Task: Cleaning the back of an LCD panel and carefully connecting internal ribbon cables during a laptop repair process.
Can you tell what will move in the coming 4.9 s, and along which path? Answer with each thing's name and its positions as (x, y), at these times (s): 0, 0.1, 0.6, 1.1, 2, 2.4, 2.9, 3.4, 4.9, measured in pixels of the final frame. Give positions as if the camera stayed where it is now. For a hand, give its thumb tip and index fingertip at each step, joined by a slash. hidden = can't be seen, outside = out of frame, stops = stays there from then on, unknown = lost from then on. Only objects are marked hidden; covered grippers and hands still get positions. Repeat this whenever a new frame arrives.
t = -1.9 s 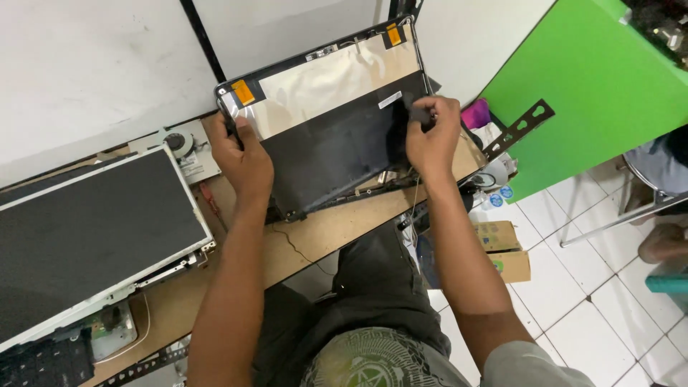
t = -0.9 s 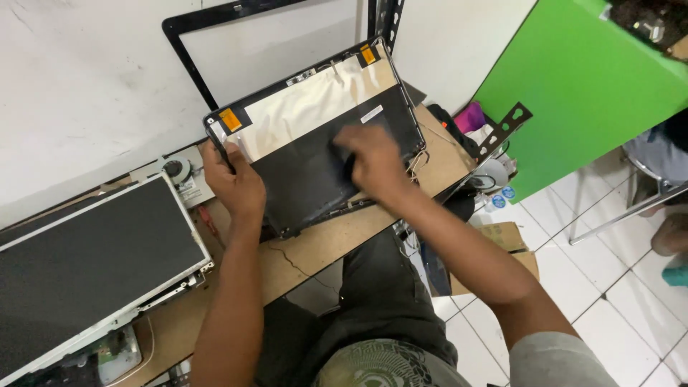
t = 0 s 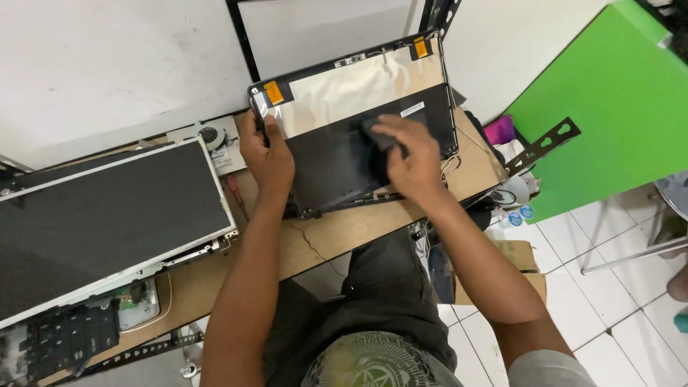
small dark cleaning cloth: (382, 137) (416, 109) (461, 113) (378, 90) (292, 153) (278, 137) (347, 168) (327, 201) (384, 182)
left hand: (264, 118)/(263, 101) (265, 119)/(262, 102) (264, 118)/(266, 103) (244, 131)/(260, 100) (246, 137)/(260, 105) (242, 138)/(261, 107) (250, 134)/(266, 104) (257, 134)/(260, 109) (286, 122)/(259, 108)
right hand: (399, 146)/(374, 128) (427, 117)/(408, 102) (451, 123)/(447, 111) (381, 96)/(374, 76) (290, 153)/(276, 152) (304, 136)/(269, 124) (353, 170)/(332, 163) (353, 195)/(320, 194) (401, 182)/(381, 178)

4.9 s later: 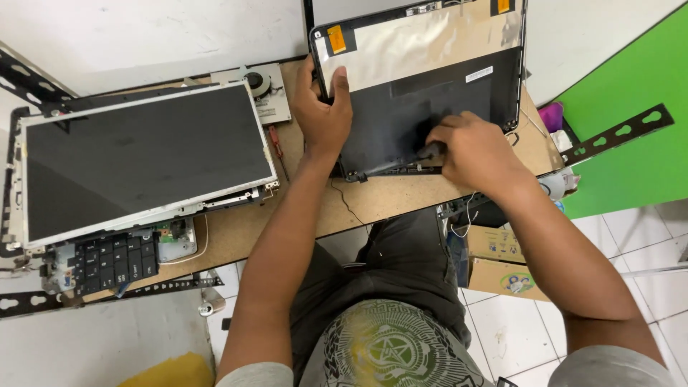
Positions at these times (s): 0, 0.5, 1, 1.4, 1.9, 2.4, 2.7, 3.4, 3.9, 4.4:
small dark cleaning cloth: (432, 151) (431, 155) (458, 149) (438, 153) (482, 108) (485, 140) (491, 147) (487, 129) (451, 150) (476, 140)
right hand: (452, 153)/(430, 146) (449, 157)/(427, 148) (479, 155)/(453, 144) (456, 154)/(428, 154) (503, 121)/(470, 107) (501, 128)/(491, 129) (490, 112)/(482, 134) (485, 136)/(484, 132) (455, 155)/(444, 148) (475, 150)/(463, 136)

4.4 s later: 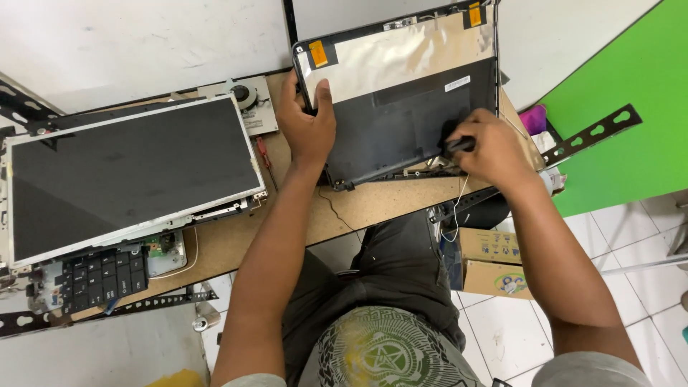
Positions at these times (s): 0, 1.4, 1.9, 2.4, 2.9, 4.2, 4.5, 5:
small dark cleaning cloth: (460, 144) (484, 134) (467, 143) (481, 132) (465, 150) (384, 165) (387, 174) (389, 174)
right hand: (459, 154)/(448, 141) (480, 145)/(486, 129) (458, 156)/(455, 144) (475, 140)/(475, 129) (458, 160)/(450, 147) (379, 179)/(368, 156) (387, 185)/(374, 176) (387, 182)/(371, 172)

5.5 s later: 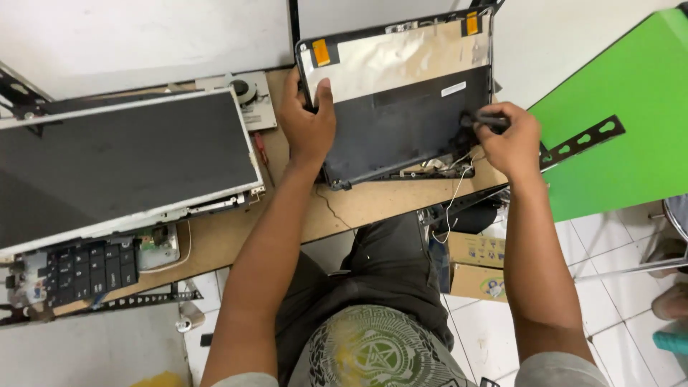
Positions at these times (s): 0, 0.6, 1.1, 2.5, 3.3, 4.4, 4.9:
small dark cleaning cloth: (490, 121) (487, 138) (466, 145) (527, 114) (484, 133) (491, 137) (493, 128)
left hand: (324, 81)/(300, 65) (323, 83)/(306, 65) (322, 81)/(305, 64) (323, 77)/(307, 59) (327, 79)/(313, 64) stops
right hand: (480, 125)/(479, 115) (483, 140)/(477, 126) (459, 154)/(456, 140) (522, 112)/(533, 103) (484, 141)/(482, 126) (478, 145)/(488, 135) (483, 140)/(487, 129)

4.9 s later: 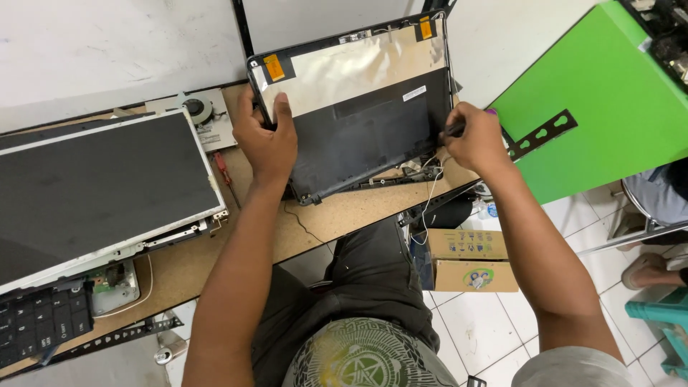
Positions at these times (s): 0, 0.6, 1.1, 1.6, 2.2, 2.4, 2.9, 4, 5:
small dark cleaning cloth: (454, 129) (464, 128) (478, 129) (460, 126) (460, 125) (469, 127) (471, 124) (475, 128) (474, 134)
right hand: (446, 141)/(448, 130) (449, 139)/(454, 129) (466, 141)/(472, 129) (450, 135)/(453, 125) (452, 133)/(451, 123) (458, 140)/(457, 126) (462, 131)/(460, 122) (467, 134)/(469, 125) (458, 146)/(462, 134)

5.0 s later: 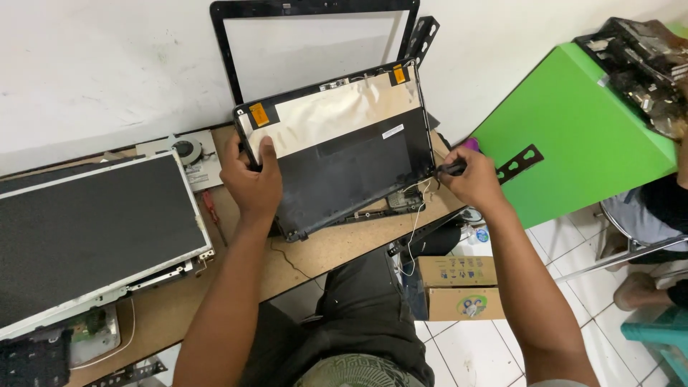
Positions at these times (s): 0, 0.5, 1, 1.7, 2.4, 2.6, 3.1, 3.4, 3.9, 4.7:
small dark cleaning cloth: (454, 168) (458, 171) (453, 167) (460, 161) (460, 157) (453, 163) (469, 156) (456, 163) stops
right hand: (439, 179)/(443, 168) (443, 182)/(443, 171) (436, 179)/(439, 163) (444, 171)/(450, 160) (442, 169)/(449, 157) (438, 177)/(442, 165) (451, 165)/(455, 157) (440, 174)/(444, 165) (433, 176)/(439, 163) (433, 176)/(441, 166)

